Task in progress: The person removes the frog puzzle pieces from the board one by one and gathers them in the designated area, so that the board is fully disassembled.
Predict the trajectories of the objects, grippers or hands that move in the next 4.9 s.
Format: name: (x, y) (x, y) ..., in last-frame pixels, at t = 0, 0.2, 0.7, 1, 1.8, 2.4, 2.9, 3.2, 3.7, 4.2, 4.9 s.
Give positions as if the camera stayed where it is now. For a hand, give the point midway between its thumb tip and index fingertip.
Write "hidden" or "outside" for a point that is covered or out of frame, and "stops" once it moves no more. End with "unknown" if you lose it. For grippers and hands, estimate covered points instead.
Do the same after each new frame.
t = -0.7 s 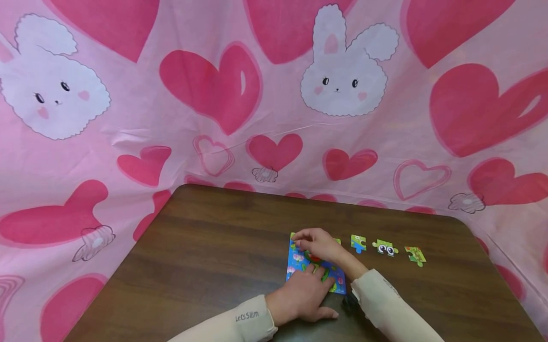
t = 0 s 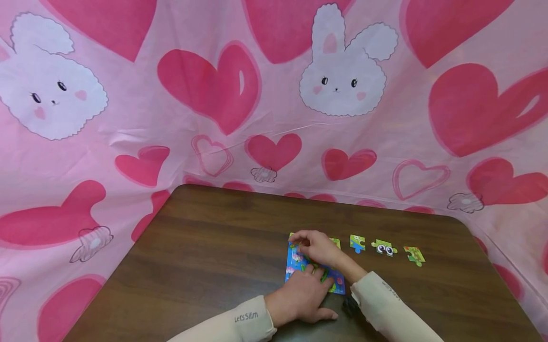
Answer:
blue puzzle piece with pink lotus: (296, 256) (296, 255) (297, 255) (297, 255) (298, 254) (304, 248) (325, 244) (341, 243) (358, 245) (364, 253) (364, 263)
right hand: (293, 246) (295, 247) (296, 253) (297, 253) (297, 253) (302, 245) (323, 239) (339, 238) (355, 239) (362, 246) (362, 256)

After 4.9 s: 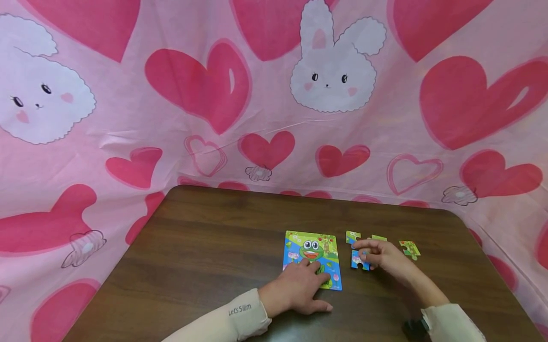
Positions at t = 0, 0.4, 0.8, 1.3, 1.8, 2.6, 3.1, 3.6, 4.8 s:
right hand: (357, 252) (356, 255) (357, 257) (358, 257) (361, 254) (353, 248) (341, 246) (329, 242) (307, 241)

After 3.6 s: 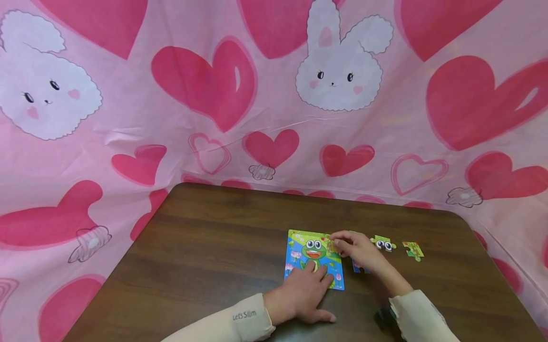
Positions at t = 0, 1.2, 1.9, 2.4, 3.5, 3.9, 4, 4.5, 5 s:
puzzle piece with frog's red mouth: (313, 255) (313, 255) (313, 255) (313, 253) (322, 248) (333, 243) (337, 244) (357, 246) (375, 252)
right hand: (333, 242) (310, 240) (307, 238) (307, 241) (316, 239) (329, 237) (332, 237) (352, 239) (371, 243)

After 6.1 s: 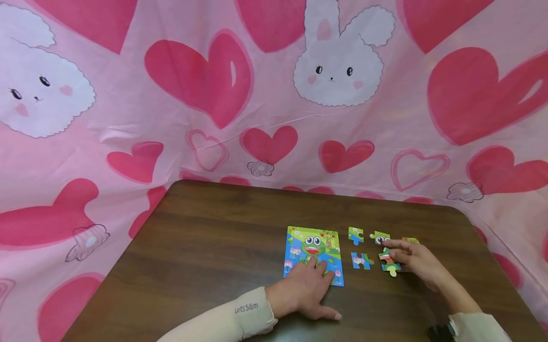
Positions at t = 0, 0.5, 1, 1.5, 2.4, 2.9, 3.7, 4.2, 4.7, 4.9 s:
right hand: (389, 251) (390, 248) (396, 248) (394, 245) (366, 236) (346, 233) (328, 234) (324, 238) (323, 239) (324, 243)

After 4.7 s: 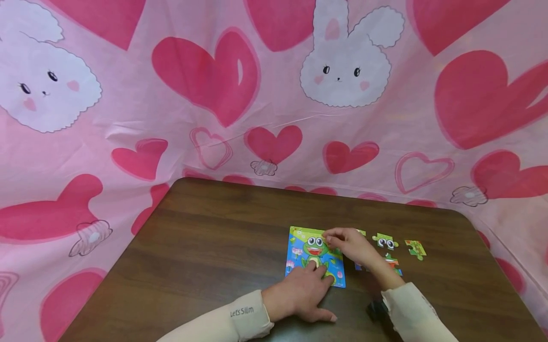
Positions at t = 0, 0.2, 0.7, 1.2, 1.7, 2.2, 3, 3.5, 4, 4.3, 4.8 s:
blue and green puzzle piece: (334, 256) (333, 255) (332, 253) (335, 248) (349, 246) (371, 249) (409, 263) (422, 268) (431, 273) stops
right hand: (325, 239) (326, 244) (328, 250) (335, 240) (350, 239) (371, 241) (407, 253) (420, 260) (426, 266) stops

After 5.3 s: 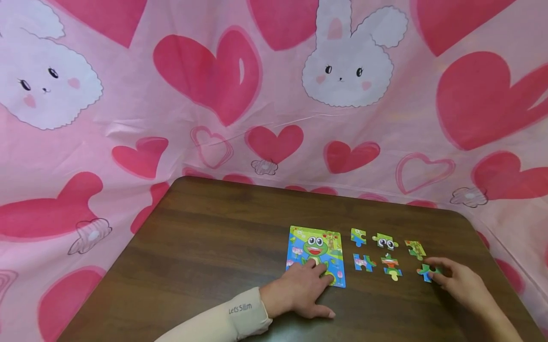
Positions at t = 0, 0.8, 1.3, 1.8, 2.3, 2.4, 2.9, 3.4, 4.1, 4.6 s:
left hand: (335, 304) (333, 307) (334, 308) (335, 310) (339, 314) (340, 314) (340, 314) (337, 313) stops
right hand: (430, 268) (430, 260) (399, 251) (364, 240) (338, 236) (332, 237) (306, 240) (298, 244) (295, 248) (295, 250)

